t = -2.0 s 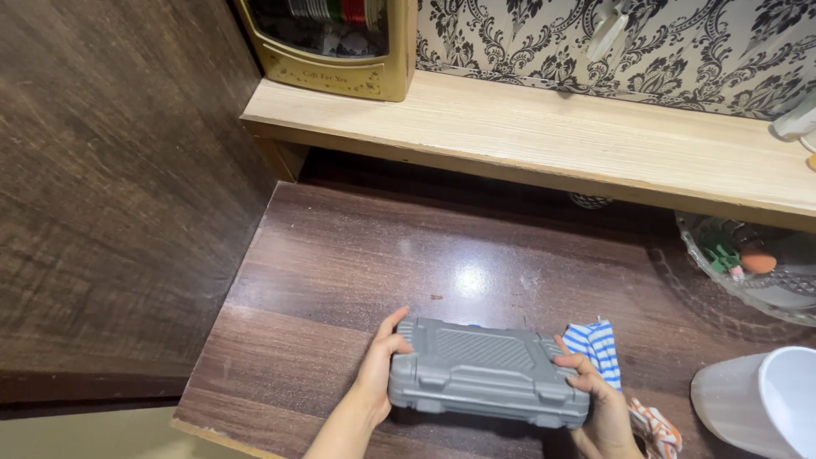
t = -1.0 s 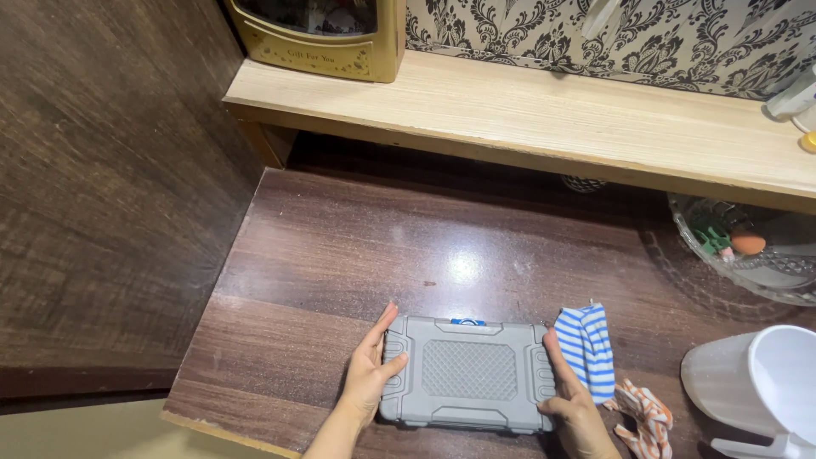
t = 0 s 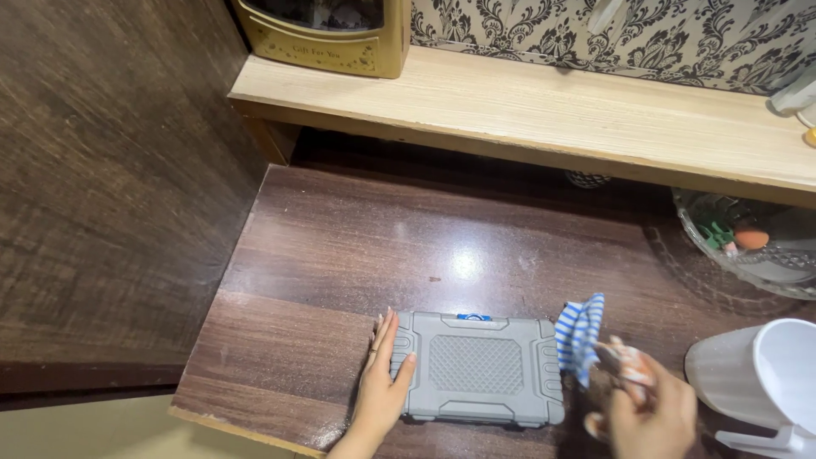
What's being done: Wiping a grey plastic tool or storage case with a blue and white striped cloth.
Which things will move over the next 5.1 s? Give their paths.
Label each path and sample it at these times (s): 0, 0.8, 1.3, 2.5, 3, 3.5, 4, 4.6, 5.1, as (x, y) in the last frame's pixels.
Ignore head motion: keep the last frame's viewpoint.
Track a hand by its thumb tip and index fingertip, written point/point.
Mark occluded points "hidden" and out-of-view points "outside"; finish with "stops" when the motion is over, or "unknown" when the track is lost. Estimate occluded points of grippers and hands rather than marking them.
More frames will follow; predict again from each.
orange and white striped cloth: (621, 377) (445, 357) (518, 330) (422, 368) (522, 374) (425, 371) (508, 386) (602, 391) (630, 393)
left hand: (410, 358)/(397, 316) (401, 354)/(393, 313) (401, 352)/(394, 314) (374, 343)/(366, 313) (383, 340)/(377, 312) (383, 344)/(384, 314) (399, 349)/(397, 317) (402, 348)/(395, 314) (398, 345)/(390, 313)
right hand: (629, 397)/(647, 360) (438, 385)/(429, 360) (510, 348)/(519, 317) (422, 410)/(406, 378) (522, 418)/(515, 372) (402, 423)/(398, 388) (488, 444)/(486, 406) (610, 435)/(601, 394) (595, 373)/(600, 360)

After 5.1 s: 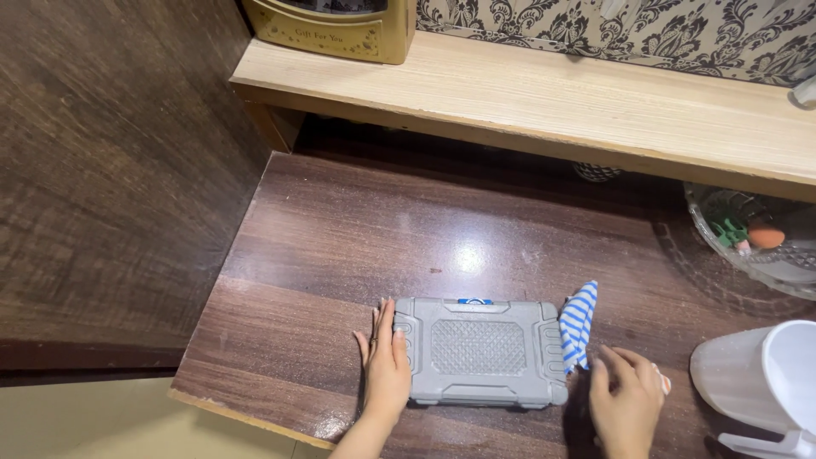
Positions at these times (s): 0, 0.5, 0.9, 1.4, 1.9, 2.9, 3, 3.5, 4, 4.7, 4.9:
blue and white striped cloth: (578, 325) (582, 324) (544, 347) (520, 344) (488, 349) (517, 339) (500, 339) (438, 324) (493, 327) (445, 328) (447, 332)
right hand: (598, 367)/(603, 354) (605, 329)/(605, 338) (598, 368)/(591, 366) (519, 334)/(540, 295) (452, 330)/(476, 291) (505, 328)/(531, 294) (481, 321)/(505, 287) (399, 315)/(402, 277) (489, 325)/(491, 290) (413, 322)/(418, 281) (415, 334)/(420, 294)

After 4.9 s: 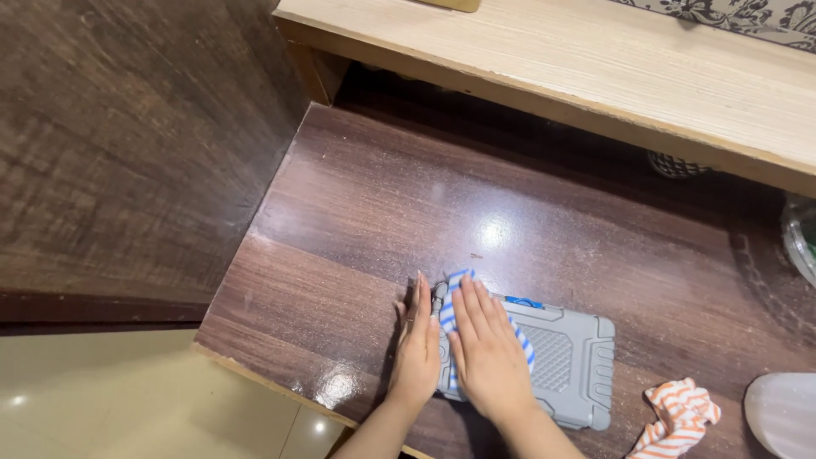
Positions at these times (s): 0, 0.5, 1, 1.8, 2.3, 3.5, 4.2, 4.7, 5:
grey plastic tool case: (528, 357) (528, 357) (528, 357) (528, 357) (528, 357) (528, 357) (558, 350) (573, 323) (569, 324)
blue and white striped cloth: (485, 334) (475, 334) (468, 347) (531, 387) (530, 376) (604, 355) (611, 363) (623, 355) (615, 374)
left hand: (435, 320)/(422, 279) (431, 325)/(418, 282) (415, 318)/(390, 284) (467, 332)/(447, 285) (465, 328)/(451, 287) (463, 322)/(442, 280) (466, 297)/(450, 284) (482, 268)/(473, 260) (485, 278)/(462, 274)
right hand: (448, 330)/(458, 287) (436, 332)/(432, 291) (431, 360)/(440, 312) (505, 424)/(519, 377) (488, 406)/(523, 361) (631, 337)/(623, 343) (661, 313)/(623, 338) (692, 306)/(650, 313) (692, 322)/(651, 327)

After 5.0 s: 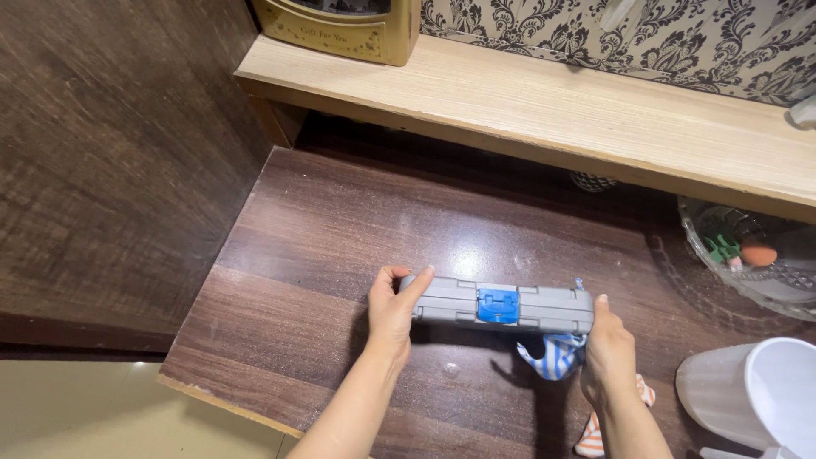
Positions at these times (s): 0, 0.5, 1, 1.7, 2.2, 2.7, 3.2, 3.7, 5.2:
grey plastic tool case: (498, 306) (489, 344) (476, 327) stops
blue and white striped cloth: (556, 357) (557, 428) (530, 409) (523, 375) (512, 328) (466, 306) (502, 335) (462, 327) (532, 359)
left hand: (429, 276)/(411, 276) (418, 328)/(411, 304) (436, 368)/(393, 295) (423, 305)/(409, 269) (426, 310)/(418, 276) (418, 308)/(416, 274) (414, 309)/(414, 276) stops
right hand: (608, 301)/(582, 313) (594, 372)/(582, 391) (567, 372)/(559, 385) (530, 363)/(541, 337) (509, 306)/(536, 276) (445, 292)/(468, 262) (494, 356)/(495, 318) (468, 366)/(449, 331) (516, 390)/(489, 350)

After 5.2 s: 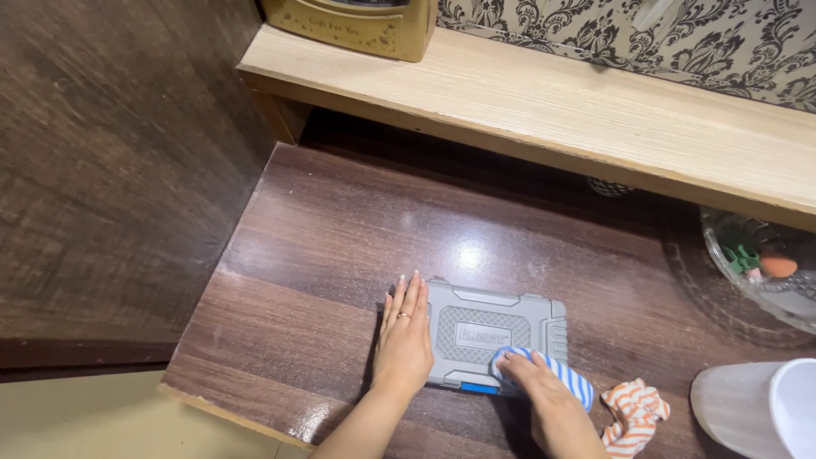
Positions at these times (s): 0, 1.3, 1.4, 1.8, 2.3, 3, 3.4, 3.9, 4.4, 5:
grey plastic tool case: (485, 338) (485, 338) (485, 338) (485, 338) (485, 338) (485, 338) (485, 338) (482, 342) (464, 307) (455, 303)
blue and white striped cloth: (551, 375) (539, 343) (546, 330) (494, 323) (464, 359) (567, 421) (582, 438) (600, 440) stops
left hand: (424, 319)/(424, 284) (424, 317)/(422, 281) (422, 316)/(422, 281) (417, 317)/(416, 278) (391, 311)/(381, 281) (422, 322)/(414, 290) (419, 320)/(409, 286) (425, 392)/(390, 321) (397, 340)/(378, 281) (394, 337)/(384, 276)
right hand: (532, 406)/(505, 363) (503, 338)/(492, 311) (529, 339)/(527, 303) (455, 313)/(453, 281) (410, 364)/(403, 317) (508, 409)/(497, 354) (579, 423)/(586, 371) (529, 408)/(574, 372) (507, 373)/(550, 343) (522, 372)/(554, 338)

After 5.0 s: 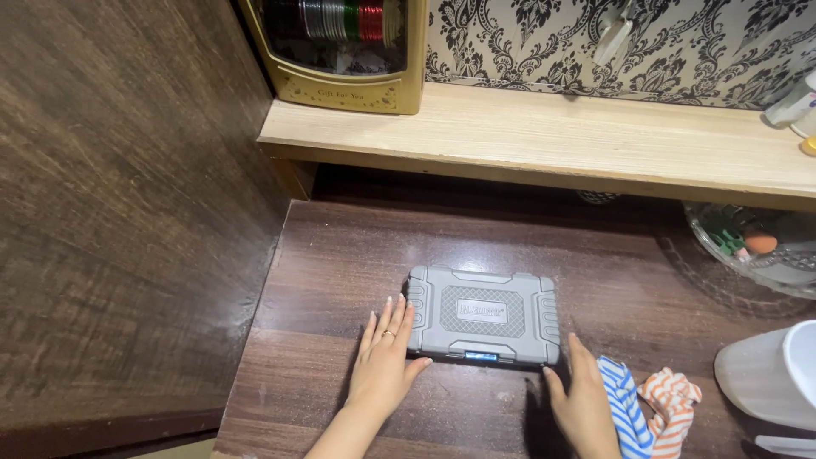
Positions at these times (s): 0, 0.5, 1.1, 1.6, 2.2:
left hand: (428, 360)/(410, 305) (438, 348)/(415, 297) (437, 336)/(416, 287) stops
right hand: (549, 375)/(572, 338) (541, 364)/(575, 314) (541, 351)/(575, 305) (546, 349)/(581, 303) (759, 390)/(788, 320)

